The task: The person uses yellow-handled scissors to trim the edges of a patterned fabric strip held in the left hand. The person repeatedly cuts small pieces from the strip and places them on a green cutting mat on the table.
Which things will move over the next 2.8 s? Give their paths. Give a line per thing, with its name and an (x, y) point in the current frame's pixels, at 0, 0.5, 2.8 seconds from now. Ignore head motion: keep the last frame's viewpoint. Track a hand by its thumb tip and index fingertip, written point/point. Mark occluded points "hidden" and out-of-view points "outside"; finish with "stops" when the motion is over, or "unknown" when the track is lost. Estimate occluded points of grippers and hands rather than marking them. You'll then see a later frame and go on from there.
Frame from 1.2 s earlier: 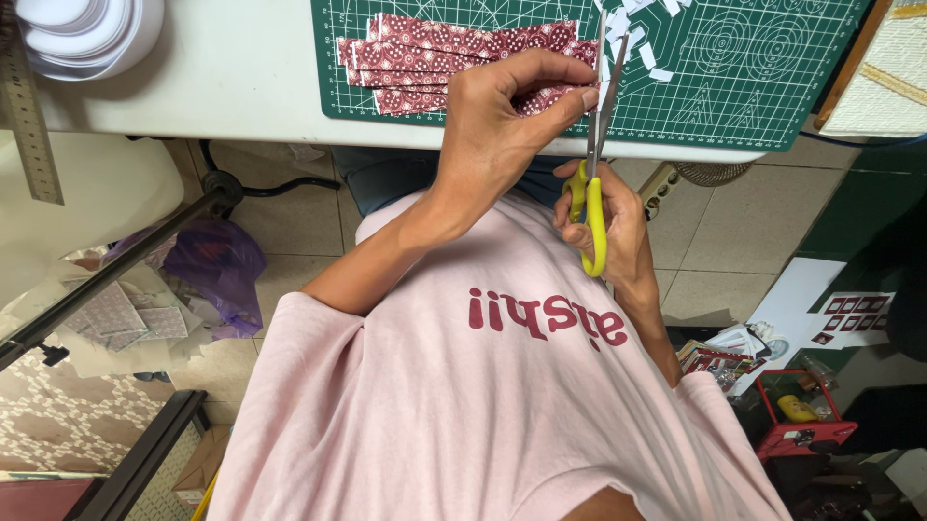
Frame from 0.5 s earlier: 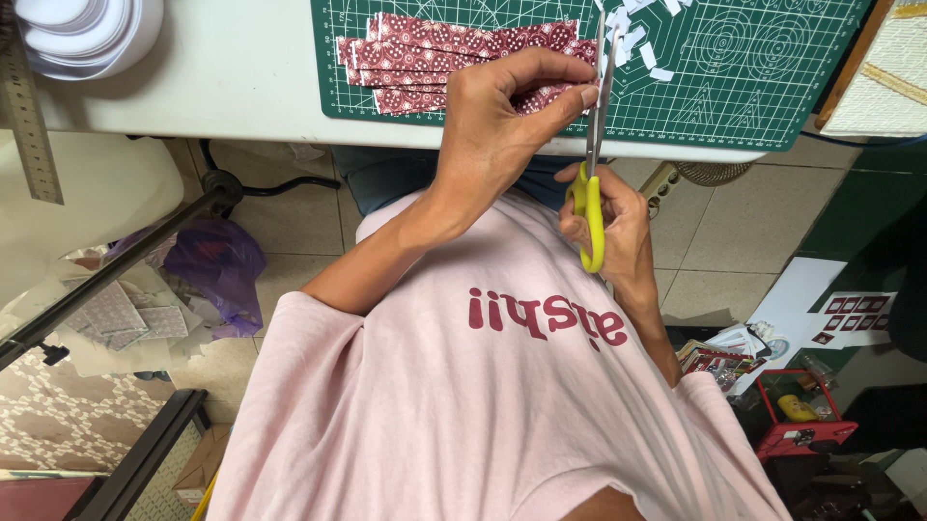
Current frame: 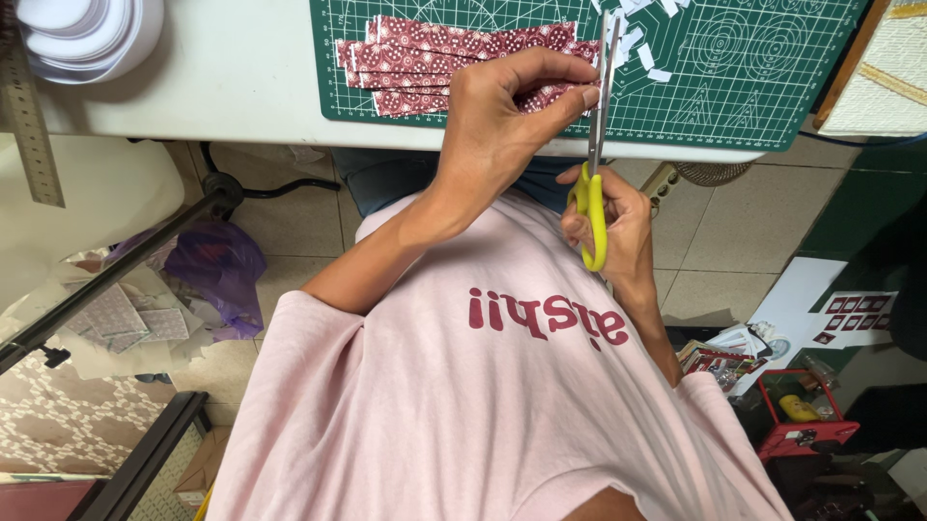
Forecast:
yellow-handled scissors: (594, 162) (698, 117) (819, 15)
stack of red patterned fabric strips: (461, 65) (461, 65) (444, 38)
small white strip piece: (598, 82) (505, 46) hidden
left hand: (588, 94)/(592, 69) (500, 56)/(501, 43) (570, 80)/outside
right hand: (558, 222)/(561, 184) (654, 154)/(685, 118) outside

